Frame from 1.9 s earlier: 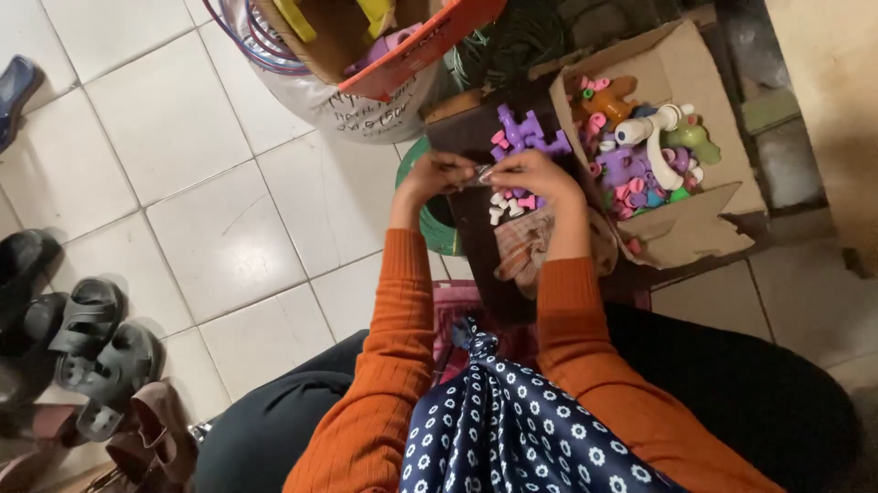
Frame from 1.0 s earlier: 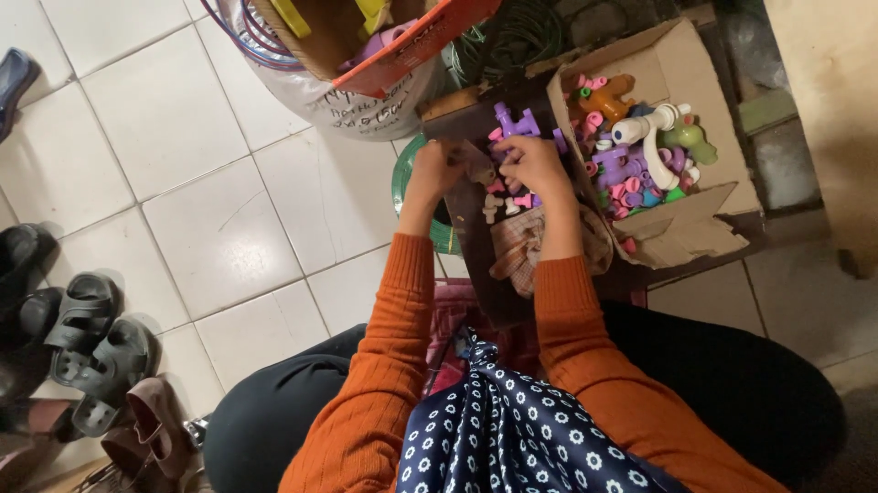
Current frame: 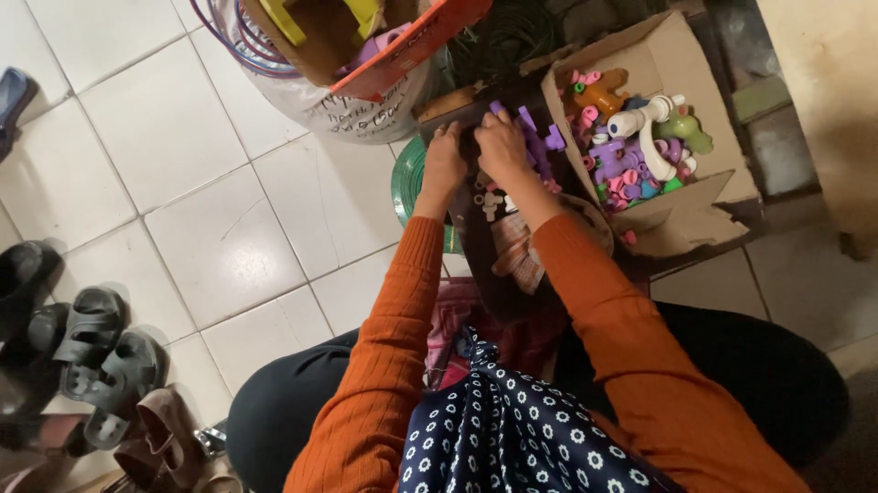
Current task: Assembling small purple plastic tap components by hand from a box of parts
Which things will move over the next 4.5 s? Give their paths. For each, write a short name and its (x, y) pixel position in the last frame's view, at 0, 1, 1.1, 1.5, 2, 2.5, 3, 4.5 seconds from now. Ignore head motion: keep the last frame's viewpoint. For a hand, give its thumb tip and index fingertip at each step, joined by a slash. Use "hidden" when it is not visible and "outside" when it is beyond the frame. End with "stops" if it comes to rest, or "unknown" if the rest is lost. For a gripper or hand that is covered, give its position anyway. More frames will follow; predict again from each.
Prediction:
purple plastic tap body: (502, 115) (520, 137) (511, 139) (499, 97) (517, 91) (524, 141) (512, 156) (481, 128)
small cream ring washer: hidden hidden hidden hidden hidden (522, 86) hidden (468, 56)
left hand: (456, 155)/(458, 123) (522, 156)/(517, 140) (491, 133)/(483, 122) (476, 98)/(476, 89) (521, 107)/(481, 51) (510, 111)/(522, 80) (503, 118)/(508, 102) (457, 67)/(459, 37)
right hand: (482, 154)/(481, 143) (533, 124)/(538, 111) (524, 114)/(525, 103) (516, 119)/(519, 106) (538, 104)/(554, 94) (517, 79)/(528, 70) (501, 111)/(509, 99) (573, 51)/(577, 31)

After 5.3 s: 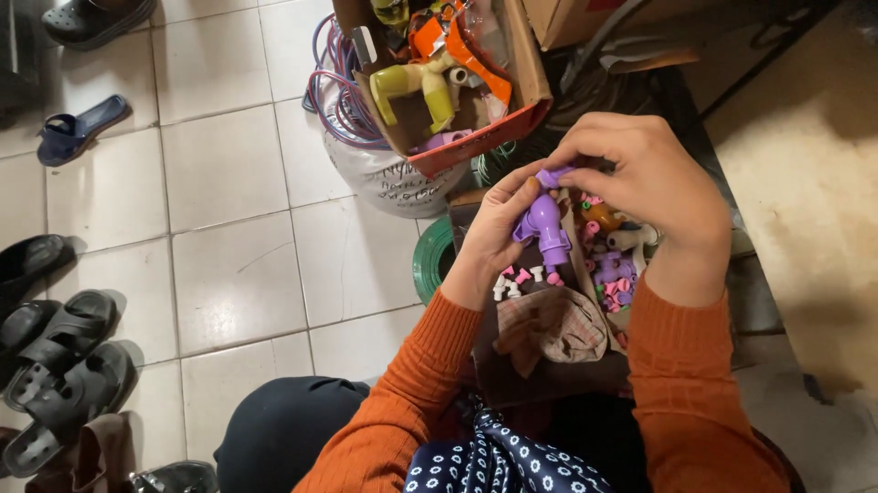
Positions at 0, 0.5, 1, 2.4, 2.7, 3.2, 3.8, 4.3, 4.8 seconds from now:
purple plastic tap body: (545, 222) (546, 219) (544, 210) (616, 204) (646, 214) (619, 199) (502, 212) (512, 219) (528, 231)
purple plastic tap body: (528, 226) (528, 226) (528, 226) (528, 226) (528, 226) (528, 226) (528, 226) (531, 222) (561, 187)
small purple tap nozzle: (553, 177) (551, 175) (550, 164) (612, 165) (629, 185) (624, 178) hidden hidden hidden
left hand: (534, 184)/(545, 166) (533, 180)/(542, 163) (531, 180)/(541, 163) (582, 184)/(581, 160) (602, 201)/(610, 196) (603, 207)/(596, 186) (497, 208)/(481, 196) (528, 210)/(531, 186) (544, 190)/(535, 193)
right hand: (558, 175)/(552, 170) (552, 178)/(550, 172) (547, 177)/(551, 163) (596, 176)/(595, 162) (599, 184)/(625, 170) (601, 170)/(614, 174) (525, 212)/(524, 206) (540, 224)/(537, 212) (579, 180)/(575, 178)

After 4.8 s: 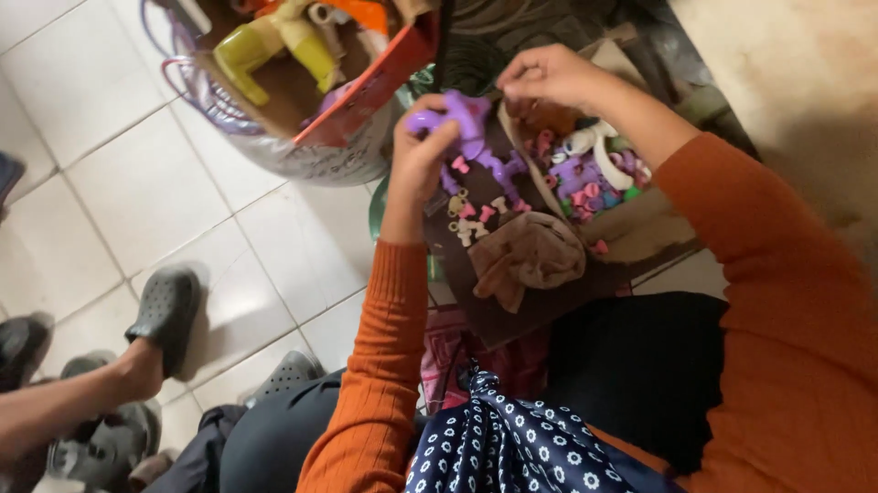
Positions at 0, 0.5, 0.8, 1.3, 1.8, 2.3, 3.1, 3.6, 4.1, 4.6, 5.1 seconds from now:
purple plastic tap body: (453, 123) (441, 137) (456, 158) (442, 172) (442, 172) (442, 172) (442, 172) (442, 172) (442, 172) (442, 172) hidden
small purple tap nozzle: hidden hidden (539, 127) (489, 162) (482, 130) (469, 149) (440, 193) (423, 140) (391, 116) (441, 132) (461, 147)
orange checked cloth: (528, 256) (528, 256) (528, 256) (528, 256) (533, 273) (483, 167) (466, 205) (547, 277) (526, 281) stops
left hand: (455, 122)/(448, 128) (396, 126)/(432, 117) (479, 169)/(456, 154) (507, 182)/(495, 152) (482, 152)/(482, 108) (446, 147)/(445, 116) (460, 213)/(443, 202) (429, 159)/(410, 128) (392, 122)/(380, 93) (448, 141)/(434, 102) (456, 154)/(461, 114)
right hand: (506, 90)/(502, 87) (535, 159)/(534, 148) (540, 139)/(541, 115) (492, 164)/(499, 152) (527, 253)/(528, 244) (484, 24)/(486, 17) (444, 110)/(420, 101) (529, 232)/(507, 235) (462, 182)/(427, 166) (470, 192)/(469, 193) (449, 193)/(444, 187)

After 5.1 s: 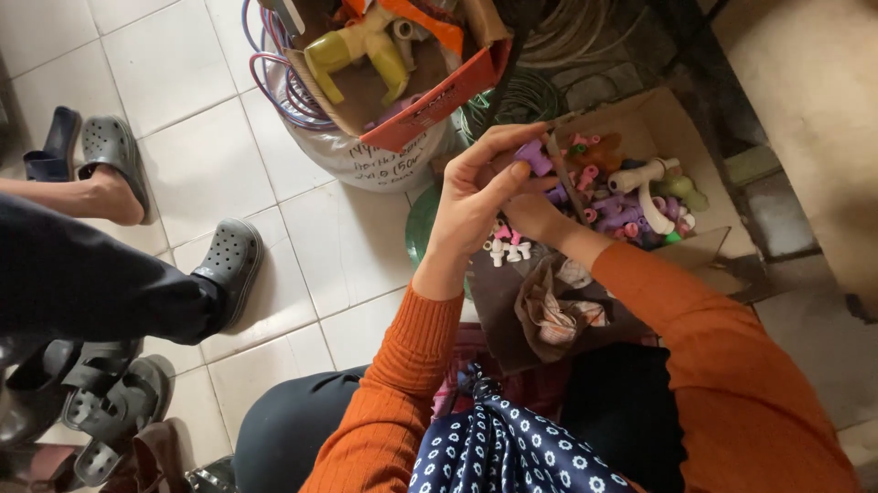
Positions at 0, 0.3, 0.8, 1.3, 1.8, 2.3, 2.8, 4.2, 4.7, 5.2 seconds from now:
purple plastic tap body: hidden hidden hidden (513, 173) (539, 149) (521, 173) (500, 146) (525, 181) (536, 170) (530, 181)
small purple tap nozzle: (534, 157) (526, 162) (514, 174) hidden hidden hidden hidden hidden hidden hidden
small cream ring washer: hidden hidden (553, 151) (575, 121) (591, 110) (549, 148) (558, 124) (535, 122) (537, 125) (522, 140)
left hand: (529, 163)/(539, 128) (534, 182)/(528, 148) (528, 187)/(537, 165) (511, 169)/(503, 154) (540, 169)/(545, 128) (510, 180)/(499, 127) (487, 164)/(471, 137) (534, 132)/(533, 142) (524, 136)/(534, 123) (517, 144)/(527, 130)
right hand: (497, 208)/(492, 202) (527, 170)/(511, 158) (559, 151)/(552, 146) (581, 118)/(576, 117) (594, 113)/(597, 104) (544, 152)/(556, 137) (561, 122)/(556, 111) (535, 124)/(537, 117) (536, 123)/(541, 115) (523, 137)/(522, 128)

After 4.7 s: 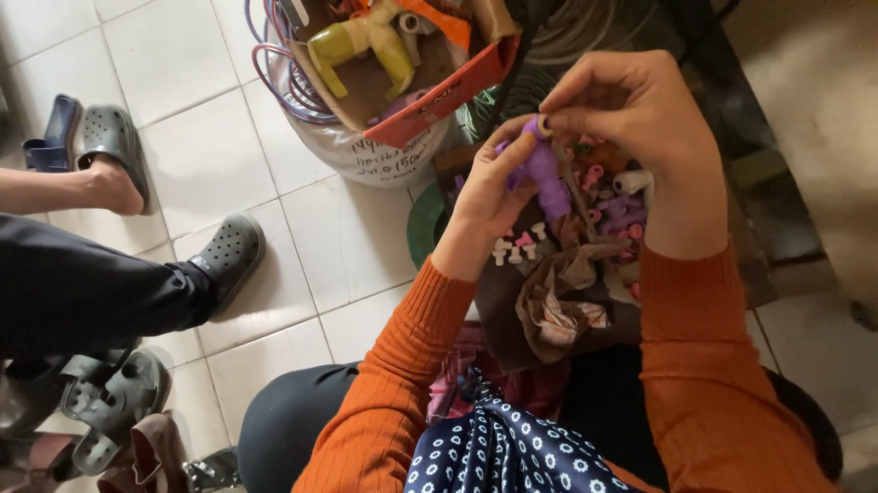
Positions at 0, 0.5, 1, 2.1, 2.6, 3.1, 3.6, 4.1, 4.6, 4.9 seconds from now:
purple plastic tap body: (542, 170) (536, 181) (519, 176) (541, 178) (560, 205) (568, 209) (567, 193) stops
small purple tap nozzle: hidden hidden hidden (605, 72) (554, 154) (548, 161) (558, 133) (564, 126) (569, 129) (568, 133)
small cream ring washer: (545, 125) (529, 139) (513, 133) (532, 119) hidden hidden hidden hidden hidden hidden
left hand: (531, 135)/(541, 122) (523, 144)/(534, 128) (505, 140)/(520, 129) (526, 123)/(535, 103) (545, 162)/(558, 138) (548, 169)/(557, 146) (544, 156)/(551, 134) (544, 151)/(543, 135) (543, 155)/(555, 117) (548, 159)/(541, 121)
right hand: (544, 122)/(549, 114) (530, 137)/(530, 127) (530, 120)/(522, 101) (605, 101)/(593, 68) (559, 156)/(547, 146) (554, 171)/(544, 161) (552, 156)/(557, 124) (570, 142)/(557, 121) (558, 149)/(604, 128) (571, 147)/(562, 127)

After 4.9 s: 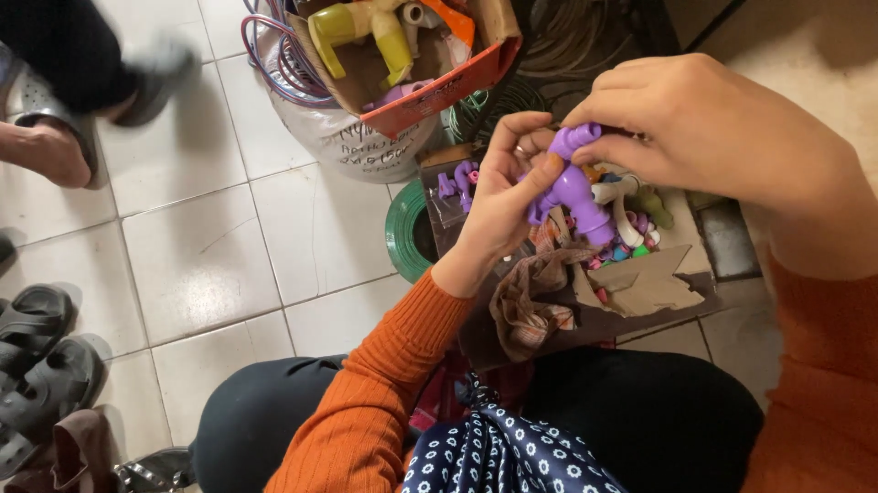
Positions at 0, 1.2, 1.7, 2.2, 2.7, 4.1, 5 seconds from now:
purple plastic tap body: (575, 193) (574, 202) (581, 201) (578, 194) (574, 195) (547, 203) (526, 170)
small purple tap nozzle: (578, 138) (581, 152) (592, 144) (581, 150) (584, 143) (567, 164) (535, 134)
left hand: (555, 162)/(549, 125) (558, 164)/(551, 141) (566, 167)/(555, 145) (557, 163)/(551, 144) (557, 166)/(552, 139) (544, 157)/(565, 151) (540, 158)/(523, 140)
right hand: (580, 152)/(572, 132) (574, 173)/(556, 146) (586, 166)/(570, 135) (580, 159)/(559, 135) (564, 164)/(571, 138) (551, 165)/(560, 146) (537, 112)/(557, 115)

